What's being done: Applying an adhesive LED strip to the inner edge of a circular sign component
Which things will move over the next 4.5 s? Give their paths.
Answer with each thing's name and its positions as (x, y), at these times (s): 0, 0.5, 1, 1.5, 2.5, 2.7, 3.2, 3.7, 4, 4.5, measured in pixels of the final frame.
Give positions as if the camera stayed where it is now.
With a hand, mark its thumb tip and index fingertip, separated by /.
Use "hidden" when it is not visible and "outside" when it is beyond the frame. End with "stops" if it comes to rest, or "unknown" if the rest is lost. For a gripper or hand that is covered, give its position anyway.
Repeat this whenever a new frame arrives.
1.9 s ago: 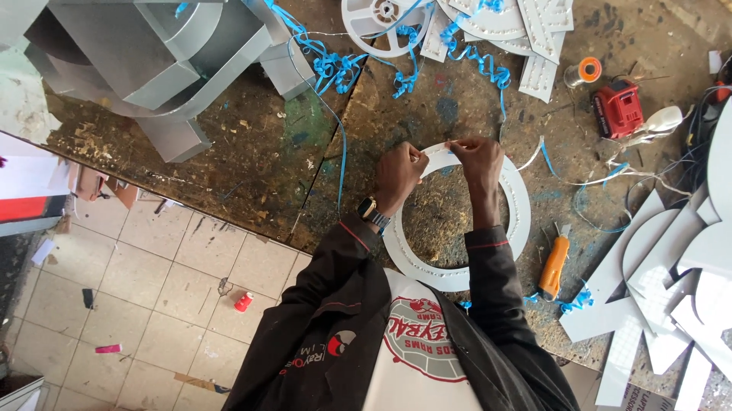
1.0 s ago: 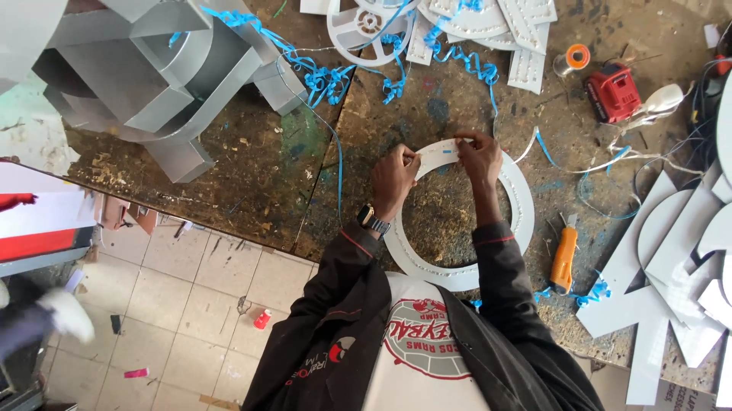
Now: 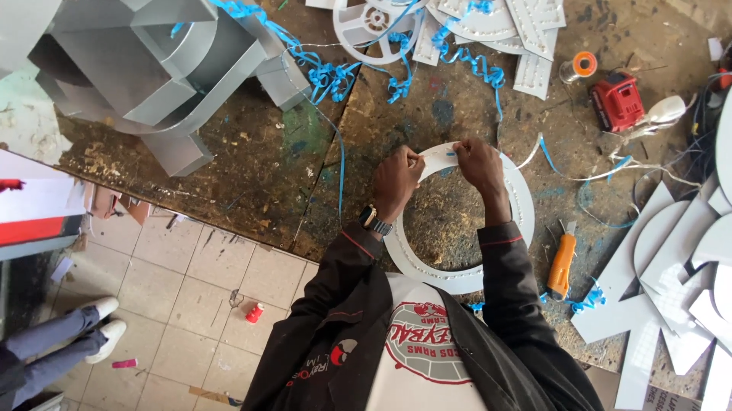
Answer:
white flat ring sign piece: (459, 217) (461, 218) (457, 218) (461, 230) (452, 246) (457, 249) (458, 245) stops
white LED strip with blue backing: (342, 183) (344, 188) (341, 180) (339, 196) (340, 194) (342, 202) (347, 196) stops
left hand: (423, 161)/(417, 165) (423, 158)/(416, 163) (422, 160)/(412, 159) (422, 164)/(411, 167) (424, 175)/(419, 175) (428, 179)/(421, 179) (454, 172)/(443, 183) (438, 162)/(435, 167) (438, 167)/(435, 181) (434, 170)/(430, 177)
right hand: (454, 146)/(455, 150) (457, 146)/(457, 154) (455, 147)/(465, 150) (447, 172)/(442, 159) (477, 195)/(488, 186) (471, 187)/(477, 176) (472, 181)/(475, 170) (478, 182)/(475, 170) (466, 174)/(472, 168) (470, 171)/(471, 170)

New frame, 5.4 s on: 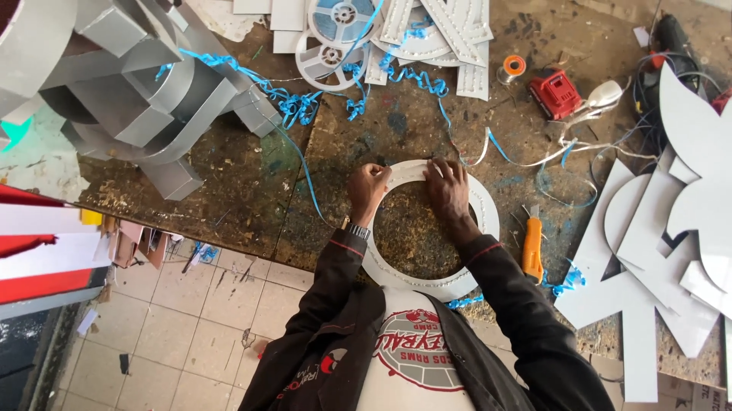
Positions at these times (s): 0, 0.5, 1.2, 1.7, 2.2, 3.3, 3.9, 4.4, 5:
white flat ring sign piece: (429, 231) (431, 230) (430, 228) (428, 228) (418, 228) (425, 233) (425, 232) (424, 231) (406, 235)
white LED strip with blue backing: (316, 203) (317, 205) (317, 207) (315, 203) (309, 197) (312, 197) (311, 196) (311, 196) (305, 179)
left hand: (391, 172)/(387, 175) (390, 173)/(388, 175) (386, 171)/(386, 175) (384, 174)/(384, 176) (378, 167)/(377, 174) (392, 163)/(388, 166) (392, 164)/(388, 168) (391, 164)/(387, 171) (411, 157)/(409, 159)
right hand: (424, 171)/(428, 161) (411, 179)/(424, 159) (384, 193)/(399, 162) (392, 187)/(398, 163) (409, 178)/(419, 162) (410, 184)/(432, 162) (398, 184)/(418, 162) (397, 182)/(410, 160) (415, 183)/(436, 170)

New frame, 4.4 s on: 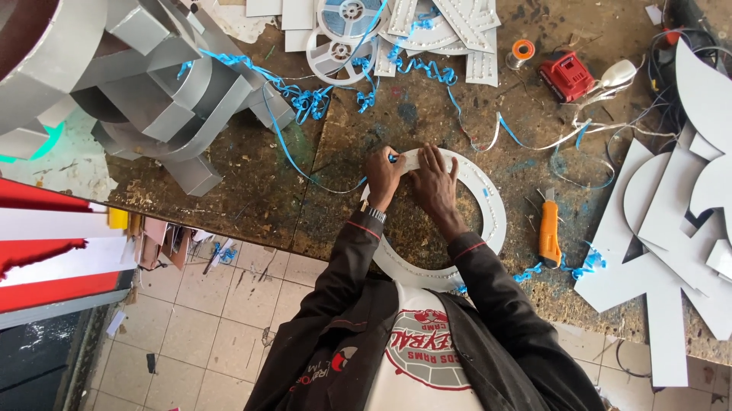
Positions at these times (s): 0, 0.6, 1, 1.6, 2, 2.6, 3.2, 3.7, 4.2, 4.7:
white flat ring sign piece: (435, 219) (417, 223) (434, 226) (437, 222) (438, 221) (437, 223) (431, 221) stops
white LED strip with blue backing: (323, 188) (317, 172) (324, 156) (325, 155) (327, 154) (362, 169) (346, 144) (343, 169) (293, 173) (310, 169)
left hand: (400, 154)/(396, 160) (419, 145)/(417, 147) (412, 156)/(407, 161) (399, 161)/(392, 163) (395, 156)/(392, 159) (400, 143)/(400, 147) (320, 136)/(317, 138) (266, 156)/(253, 148) (392, 155)/(387, 158) (399, 151)/(399, 154)
right hand: (406, 171)/(419, 150) (425, 172)/(445, 158) (444, 175)/(457, 160) (435, 174)/(448, 152) (431, 171)/(441, 151) stops

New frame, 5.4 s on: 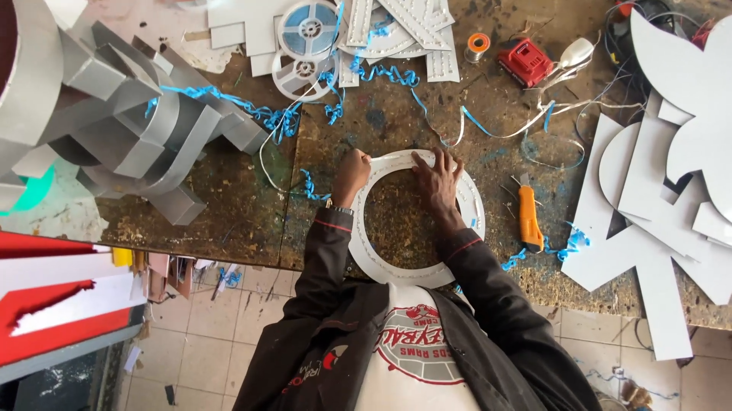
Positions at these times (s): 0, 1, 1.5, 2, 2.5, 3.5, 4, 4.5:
white flat ring sign piece: (415, 219) (412, 219) (396, 214) stops
white LED strip with blue backing: (287, 192) (288, 185) (294, 178) stops
left hand: (365, 156)/(368, 162) (387, 147)/(386, 144) (398, 139)/(396, 139) (397, 139)/(393, 140) (395, 139)/(393, 140) (368, 144)/(367, 149) (363, 151)/(358, 163) (364, 153)/(362, 158)
right hand: (412, 167)/(414, 154) (410, 170)/(426, 153) (415, 167)/(422, 154) (416, 167)/(420, 153) (415, 169)/(410, 149) (397, 162)/(401, 145) (398, 163)/(397, 147) (402, 164)/(391, 146)

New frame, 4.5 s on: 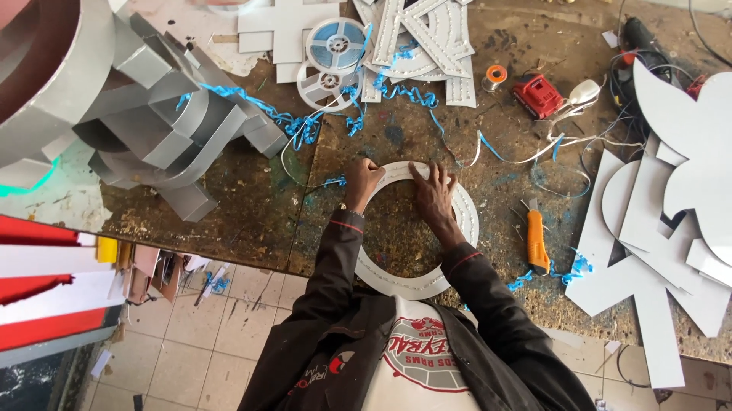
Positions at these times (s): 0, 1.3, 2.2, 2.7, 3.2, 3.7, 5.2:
white LED strip with blue backing: (307, 187) (341, 172) (334, 181) (352, 164) (351, 173) (340, 174) (326, 188)
left hand: (380, 169)/(378, 174) (443, 168)/(435, 169) (414, 166)/(405, 171) (338, 162)/(335, 164) (337, 165)/(348, 155) (396, 165)/(397, 164) (375, 168)/(386, 165)
right hand: (418, 183)/(409, 165) (452, 200)/(463, 186) (435, 188)/(437, 173) (434, 186)/(436, 172) (436, 185)/(437, 173) (436, 186)/(442, 176) (432, 185)/(435, 170)

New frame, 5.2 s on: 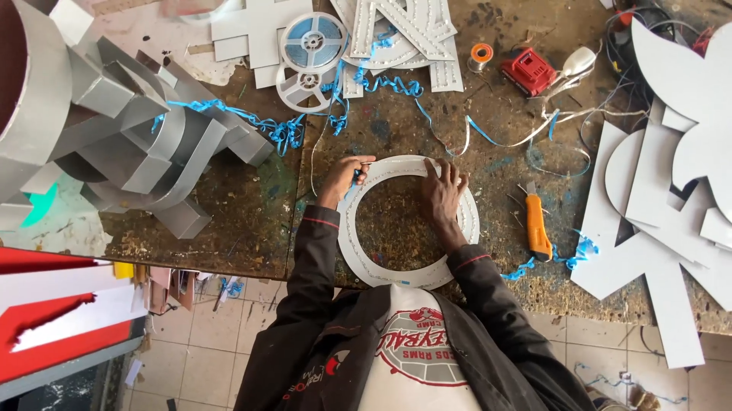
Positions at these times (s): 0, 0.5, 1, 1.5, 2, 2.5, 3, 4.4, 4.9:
white LED strip with blue backing: (315, 191) (310, 193) (306, 189) (305, 187) (304, 184) (305, 181) (318, 158) (312, 151) (313, 155)
left hand: (363, 165)/(374, 160) (364, 161)/(362, 163) (366, 161)/(362, 166) (366, 164)/(364, 168) (369, 165)/(367, 170) (375, 166)/(376, 169) (375, 155)/(377, 156) (359, 146)/(359, 147) (357, 154)/(357, 155)
right hand: (423, 177)/(425, 161) (417, 170)/(420, 159) (417, 170)/(418, 156) (408, 170)/(415, 156) (383, 181)/(394, 157) (396, 172)/(398, 153) (415, 164)/(428, 149) (401, 151)/(406, 151) (406, 152)/(406, 152)

